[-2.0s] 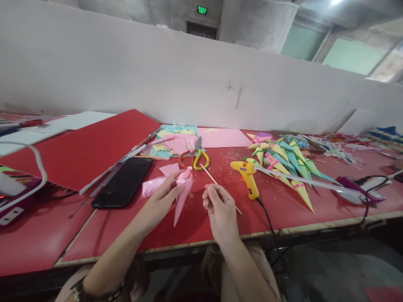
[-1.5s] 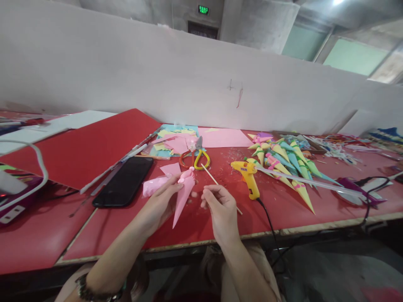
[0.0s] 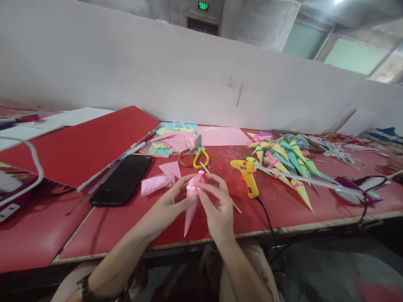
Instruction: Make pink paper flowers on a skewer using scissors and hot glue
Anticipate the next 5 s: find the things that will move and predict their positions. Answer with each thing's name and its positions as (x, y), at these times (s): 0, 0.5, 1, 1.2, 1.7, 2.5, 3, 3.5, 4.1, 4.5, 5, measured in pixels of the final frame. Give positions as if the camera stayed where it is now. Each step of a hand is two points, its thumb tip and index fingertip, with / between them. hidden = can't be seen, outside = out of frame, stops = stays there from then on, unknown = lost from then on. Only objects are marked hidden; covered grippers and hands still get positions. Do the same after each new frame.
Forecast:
pink paper cone flower: (193, 199) (194, 198) (194, 198) (194, 198) (195, 198) (189, 185) stops
small pink plastic packet: (156, 184) (156, 184) (156, 184) (156, 184) (156, 184) (156, 184) (169, 184) (179, 197) (184, 200) (185, 202) (186, 203)
left hand: (197, 194)/(198, 175) (200, 196)/(201, 176) (199, 199)/(201, 178) (200, 199)/(202, 178) (200, 199)/(203, 178) (187, 187)/(183, 175) (179, 189)/(175, 176) (192, 204)/(186, 184) (190, 201)/(189, 190) (193, 207)/(194, 190) (194, 207)/(195, 190)
right hand: (202, 191)/(196, 184) (203, 191)/(196, 183) (200, 190)/(198, 178) (200, 190)/(197, 179) (201, 191)/(198, 179) (210, 188)/(213, 174) (204, 193)/(200, 181) (197, 197)/(189, 191) (190, 200)/(187, 200) (189, 204)/(187, 207) (196, 199)/(192, 206)

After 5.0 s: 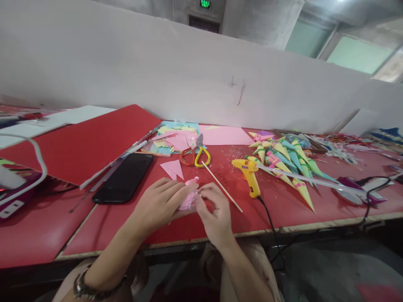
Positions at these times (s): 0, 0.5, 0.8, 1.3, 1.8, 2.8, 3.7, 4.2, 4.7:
pink paper cone flower: (191, 184) (191, 184) (191, 184) (186, 189) (183, 184) (192, 187) (195, 190) stops
small pink plastic packet: (188, 201) (168, 177) (172, 173) (155, 180) stops
left hand: (196, 205)/(197, 189) (174, 182)/(168, 171) (173, 180)/(174, 166) (186, 193)/(189, 180) (186, 190)/(187, 174) (198, 193)/(198, 174) (201, 199)/(203, 174) (203, 199)/(205, 176) (202, 199)/(205, 177)
right hand: (198, 198)/(194, 204) (210, 185)/(204, 180) (203, 189)/(201, 185) (203, 187)/(200, 184) (208, 185)/(203, 181) (207, 188)/(201, 183) (201, 189)/(203, 176) (201, 192)/(205, 176) (201, 193)/(205, 177)

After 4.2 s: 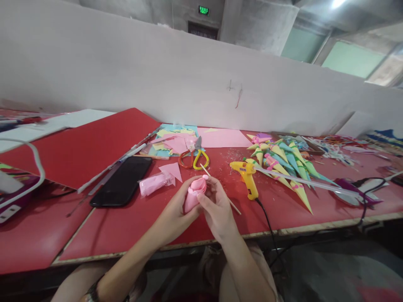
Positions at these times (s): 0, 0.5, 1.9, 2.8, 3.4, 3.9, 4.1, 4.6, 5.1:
pink paper cone flower: (195, 195) (194, 195) (195, 190) (195, 190) (195, 190) (189, 194) (187, 188) (181, 197) (186, 197)
small pink plastic packet: (156, 184) (156, 184) (180, 196) (185, 200) (163, 181) (149, 187) stops
left hand: (202, 202)/(203, 179) (201, 202)/(204, 180) (186, 201)/(187, 184) (190, 203)/(192, 191) (159, 187)/(166, 171) (190, 199)/(193, 189) (188, 191)/(189, 178) (186, 185)/(189, 180) (193, 191)/(193, 180)
right hand: (199, 195)/(203, 179) (199, 196)/(203, 180) (191, 200)/(186, 192) (193, 202)/(185, 199) (205, 189)/(201, 188) (205, 188)/(201, 186) (204, 189)/(200, 185) (201, 191)/(198, 187) (210, 187)/(205, 183)

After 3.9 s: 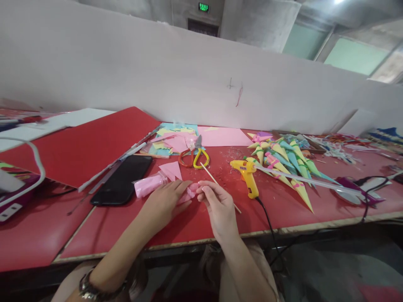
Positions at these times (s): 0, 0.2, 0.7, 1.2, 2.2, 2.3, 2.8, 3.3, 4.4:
pink paper cone flower: (188, 193) (187, 186) (180, 195) (186, 195) (191, 188) (193, 189) (194, 190) (195, 191) (190, 185)
left hand: (190, 198)/(193, 188) (187, 190)/(189, 177) (186, 184)/(189, 179) (193, 189)/(193, 178) (196, 191)/(198, 177) (198, 194)/(201, 179) (201, 196)/(202, 180) (203, 198)/(203, 179) (186, 192)/(186, 171)
right hand: (204, 187)/(200, 184) (204, 187)/(199, 183) (200, 189)/(198, 186) (209, 185)/(205, 182) (210, 187)/(207, 186) (207, 189)/(205, 186) (202, 192)/(198, 187) (203, 190)/(208, 175) (213, 186)/(215, 177)

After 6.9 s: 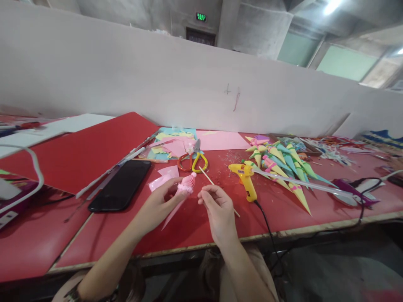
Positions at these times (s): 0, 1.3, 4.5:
pink paper cone flower: (182, 195) (190, 199) (200, 216)
left hand: (187, 190)/(189, 179) (191, 196)/(195, 182) (194, 209)/(199, 214)
right hand: (204, 191)/(203, 189) (201, 195)/(196, 192) (182, 221)/(188, 202)

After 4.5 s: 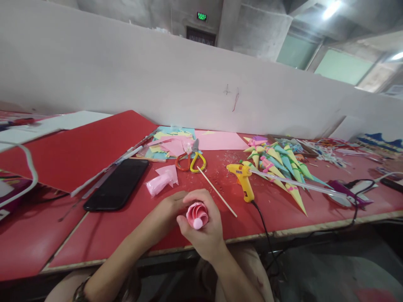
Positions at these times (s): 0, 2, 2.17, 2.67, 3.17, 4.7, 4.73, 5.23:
pink paper cone flower: (197, 216) (228, 208) (268, 214) (289, 161) (270, 142) hidden hidden hidden
left hand: (191, 209)/(196, 214) (191, 209)/(191, 215) stops
right hand: (179, 221)/(186, 202) (229, 220)/(229, 233) (268, 226)/(268, 243) (291, 175)/(289, 183) (270, 142)/(274, 148) (267, 118)/(260, 124) (251, 124)/(246, 127) (227, 130)/(229, 128)

